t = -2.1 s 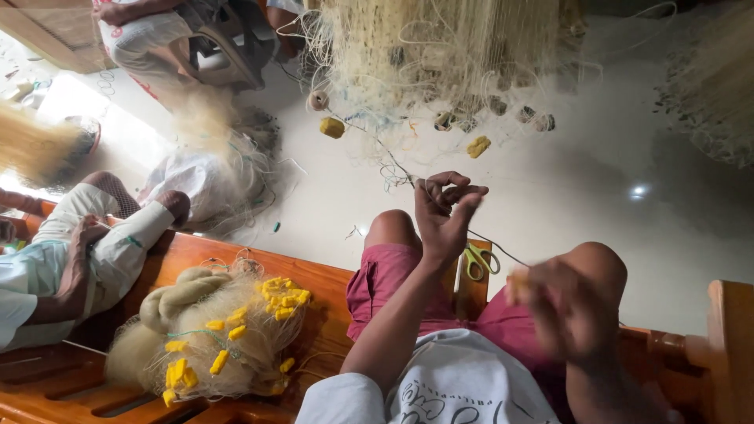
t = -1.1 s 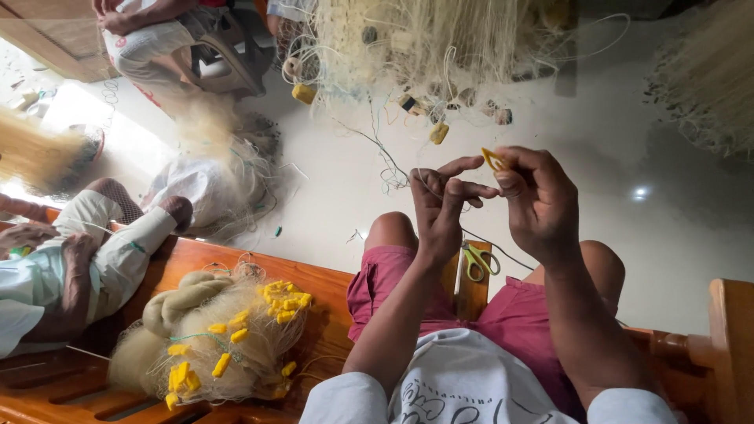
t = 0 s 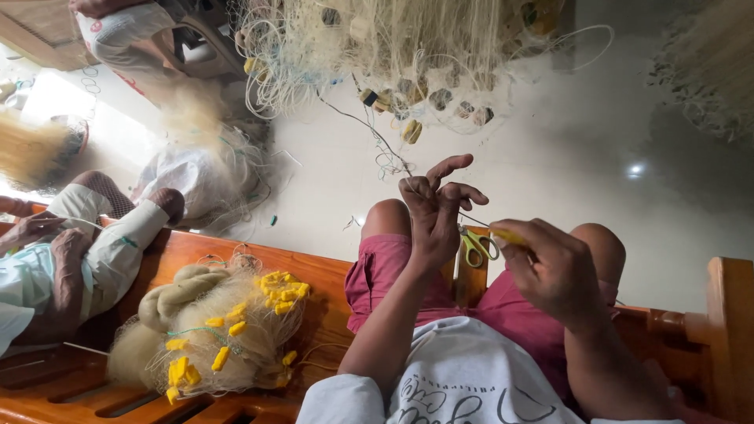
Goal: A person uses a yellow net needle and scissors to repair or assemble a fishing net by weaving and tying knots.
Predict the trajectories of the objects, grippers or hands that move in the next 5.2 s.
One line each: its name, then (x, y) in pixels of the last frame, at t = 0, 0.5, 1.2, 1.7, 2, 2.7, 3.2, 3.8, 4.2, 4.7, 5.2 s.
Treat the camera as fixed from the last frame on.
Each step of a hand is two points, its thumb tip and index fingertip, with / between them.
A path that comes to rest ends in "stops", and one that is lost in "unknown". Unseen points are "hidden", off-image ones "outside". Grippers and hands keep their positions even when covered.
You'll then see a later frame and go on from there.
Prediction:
yellow net needle: (511, 237) (520, 247) (492, 246) (501, 266) (508, 278) (570, 225) (561, 205) (531, 222) (520, 223) (553, 145) (484, 138)
pale fishing net with floats and weights: (389, 57) (396, 56) (417, 57) (421, 64) (419, 61) (410, 39) (407, 29) (422, 40) (422, 49) (419, 56) (409, 29)
left hand: (448, 185)/(430, 198) (449, 187)/(423, 195) (440, 182)/(419, 190) (453, 189)/(419, 197) (459, 184)/(418, 195) (456, 151)/(468, 142) (414, 142)/(430, 145) (447, 155)/(418, 165) (463, 172)/(423, 178) (436, 168)/(419, 187) (452, 139)/(432, 157)
right hand: (500, 240)/(495, 223) (496, 251)/(482, 240) (478, 244)/(464, 238) (480, 264)/(465, 256) (484, 275)/(470, 268) (530, 220)/(517, 213) (532, 205)/(514, 202) (508, 233)/(498, 213) (536, 252)/(502, 214) (494, 154)/(497, 145) (481, 152)/(484, 106)

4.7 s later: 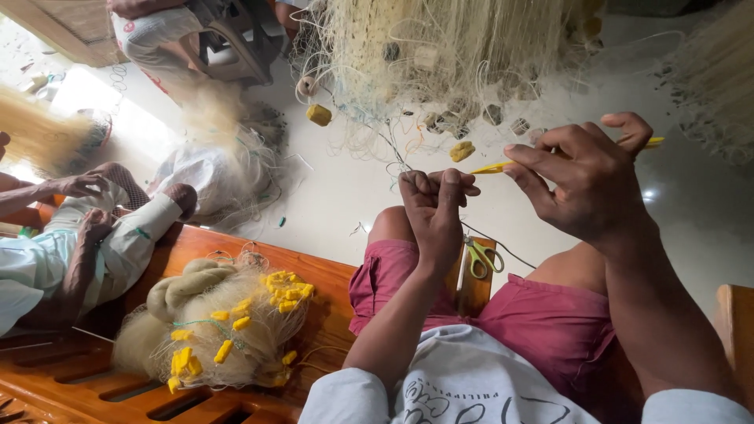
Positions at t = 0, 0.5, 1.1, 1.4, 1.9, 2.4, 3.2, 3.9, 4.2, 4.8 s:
yellow net needle: (563, 157) (496, 145) (695, 149) (572, 156) (529, 218) (523, 211) (555, 118) (683, 129) (570, 162) (529, 234)
pale fishing net with floats and weights: (438, 66) (431, 40) (428, 38) (431, 43) (447, 57) (449, 71) (426, 48) (396, 35) (405, 43) (440, 66)
left hand: (448, 173)/(431, 191) (465, 146)/(445, 162) (464, 128)/(446, 145) (463, 138)/(445, 152) (488, 159)/(446, 171) (488, 190)/(451, 190) (452, 147)/(429, 165) (480, 123)/(449, 140) (478, 141)/(449, 156) (501, 176)/(459, 180)
right hand: (505, 162)/(509, 154) (493, 159)/(498, 114) (733, 147)/(697, 124) (550, 170)/(548, 150) (495, 210)/(484, 210) (539, 224)/(516, 201) (511, 134)/(500, 127) (726, 124)/(685, 112) (545, 167)/(541, 156) (503, 235)/(488, 229)

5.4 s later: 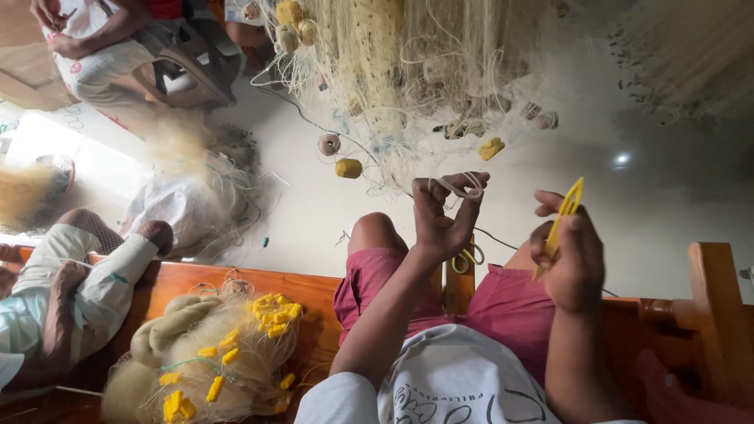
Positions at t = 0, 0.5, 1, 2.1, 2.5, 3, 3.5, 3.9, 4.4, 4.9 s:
yellow net needle: (560, 226) (530, 212) (444, 192) (436, 224) (444, 225) (442, 210) (450, 210) (449, 219) (453, 229) (435, 218)
green-handled scissors: (463, 256) (463, 256) (463, 256) (462, 241) (513, 205) (526, 173) (507, 192) (504, 196) (511, 202) (465, 253)
pale fishing net with floats and weights: (412, 77) (408, 50) (379, 33) (361, 51) (374, 45) (387, 37) (380, 32) (371, 41) (369, 52) (370, 43)
left hand: (482, 193)/(453, 202) (492, 221)/(463, 187) (417, 150)/(427, 152) (410, 195)/(416, 199) (413, 193)/(421, 196) (416, 179)/(426, 181) (430, 176)/(437, 175) (434, 186)/(439, 188) (439, 195)/(447, 197) (413, 179)/(420, 180)
right hand: (573, 218)/(543, 198) (536, 233)/(542, 208) (526, 189)/(546, 179) (462, 257)/(473, 252) (494, 219)/(516, 206) (520, 182)/(543, 149) (506, 203)/(525, 169) (507, 203)/(522, 172) (513, 207)/(527, 175) (469, 260)/(470, 240)

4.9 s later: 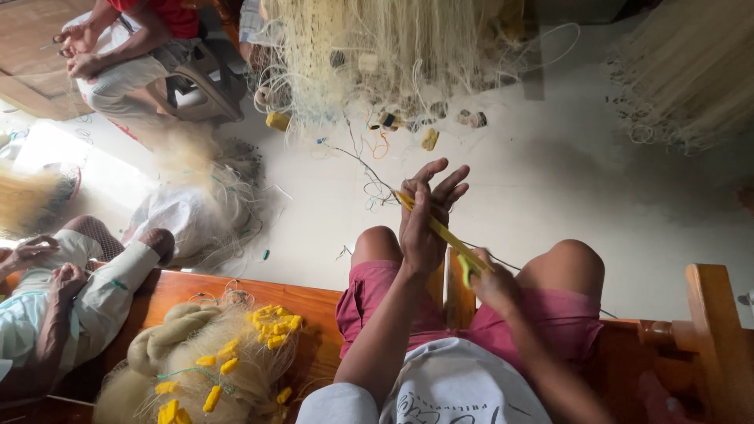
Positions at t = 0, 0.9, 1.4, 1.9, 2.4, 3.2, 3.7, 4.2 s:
yellow net needle: (441, 230) (496, 190) (612, 170) outside (742, 199) (580, 184) (622, 201) (595, 205)
green-handled scissors: (468, 266) (452, 280) stops
pale fishing net with floats and weights: (383, 65) (391, 55) (414, 59) (407, 62) (408, 62) (410, 60) (414, 62) (400, 60)
left hand: (420, 191)/(426, 193) (516, 166)/(530, 160) (572, 185)/(580, 205) (462, 120)/(475, 104) (464, 179)/(458, 170) (528, 229)/(520, 214) (485, 208)/(504, 183) (456, 218)/(494, 167)
right hand: (471, 275)/(472, 255) (526, 211)/(533, 182) (599, 197)/(549, 186) outside outside/(748, 151) (609, 177)/(520, 190) (566, 187)/(560, 178) (543, 190)/(537, 181)

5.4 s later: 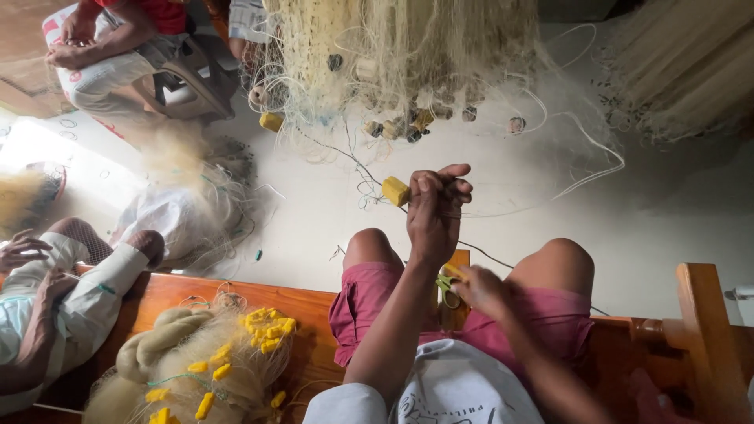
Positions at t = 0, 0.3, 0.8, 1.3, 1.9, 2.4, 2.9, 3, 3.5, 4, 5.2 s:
yellow net needle: (457, 273) (442, 286) (439, 278) (614, 214) (523, 201) (527, 209) (544, 214) (537, 215) (525, 212) (520, 211) (443, 272)
green-handled scissors: (445, 285) (449, 282) (454, 275) (615, 202) (482, 206) (479, 201) (503, 206) (498, 211) (489, 208) (486, 203) (451, 275)
pale fishing net with floats and weights: (395, 68) (404, 69) (394, 67) (375, 61) (366, 70) (390, 77) (406, 77) (407, 78) (388, 75) (368, 77) (401, 70)
left hand: (420, 179)/(437, 187) (402, 194)/(417, 200) (385, 208)/(404, 213) (409, 180)/(421, 190) (404, 180)/(418, 188) (415, 192)/(428, 197) (423, 193)/(434, 190) (423, 195)/(433, 193) (423, 190)/(433, 191) (421, 193)/(432, 196) (438, 190)/(418, 200)
right hand: (455, 288)/(455, 273) (449, 300)/(447, 286) (450, 291)/(451, 275) (569, 213)/(602, 190) (520, 205)/(519, 165) (531, 206)/(529, 173) (532, 215)/(532, 180) (513, 227)/(530, 183) (519, 217)/(516, 179) (520, 213)/(513, 177) (461, 284)/(455, 274)

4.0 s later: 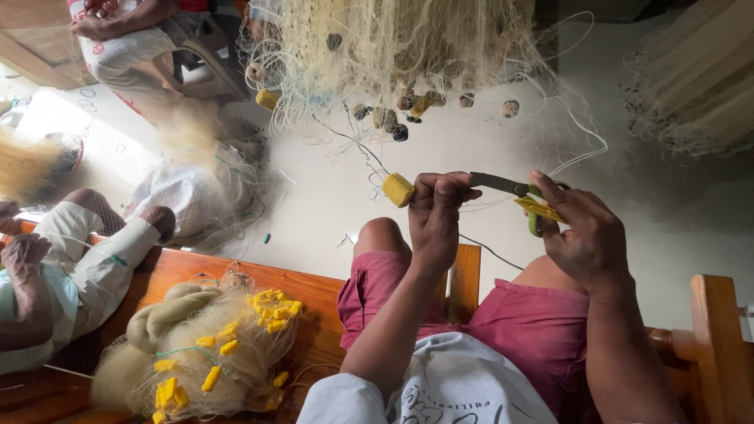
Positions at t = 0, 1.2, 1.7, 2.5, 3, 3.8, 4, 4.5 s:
yellow net needle: (541, 210) (452, 268) (512, 215) (612, 102) (607, 114) (691, 111) (701, 152) (590, 137)
green-handled scissors: (524, 192) (461, 271) stops
pale fishing net with floats and weights: (398, 64) (432, 59) (430, 61) (415, 71) (416, 67) (427, 67) (425, 67) (420, 67)
left hand: (442, 185)/(453, 188) (459, 182)/(438, 192) (454, 170)/(431, 181) (529, 201)/(482, 191) (510, 176)/(470, 188) (470, 181)/(434, 192) (471, 181)/(438, 189) (483, 186)/(447, 195)
right hand: (539, 213)/(537, 175) (469, 281)/(464, 271) (509, 235)/(503, 242) (627, 103)/(566, 136) (622, 113)/(567, 154) (704, 116)/(669, 92) outside/(750, 100) (551, 160)/(549, 155)

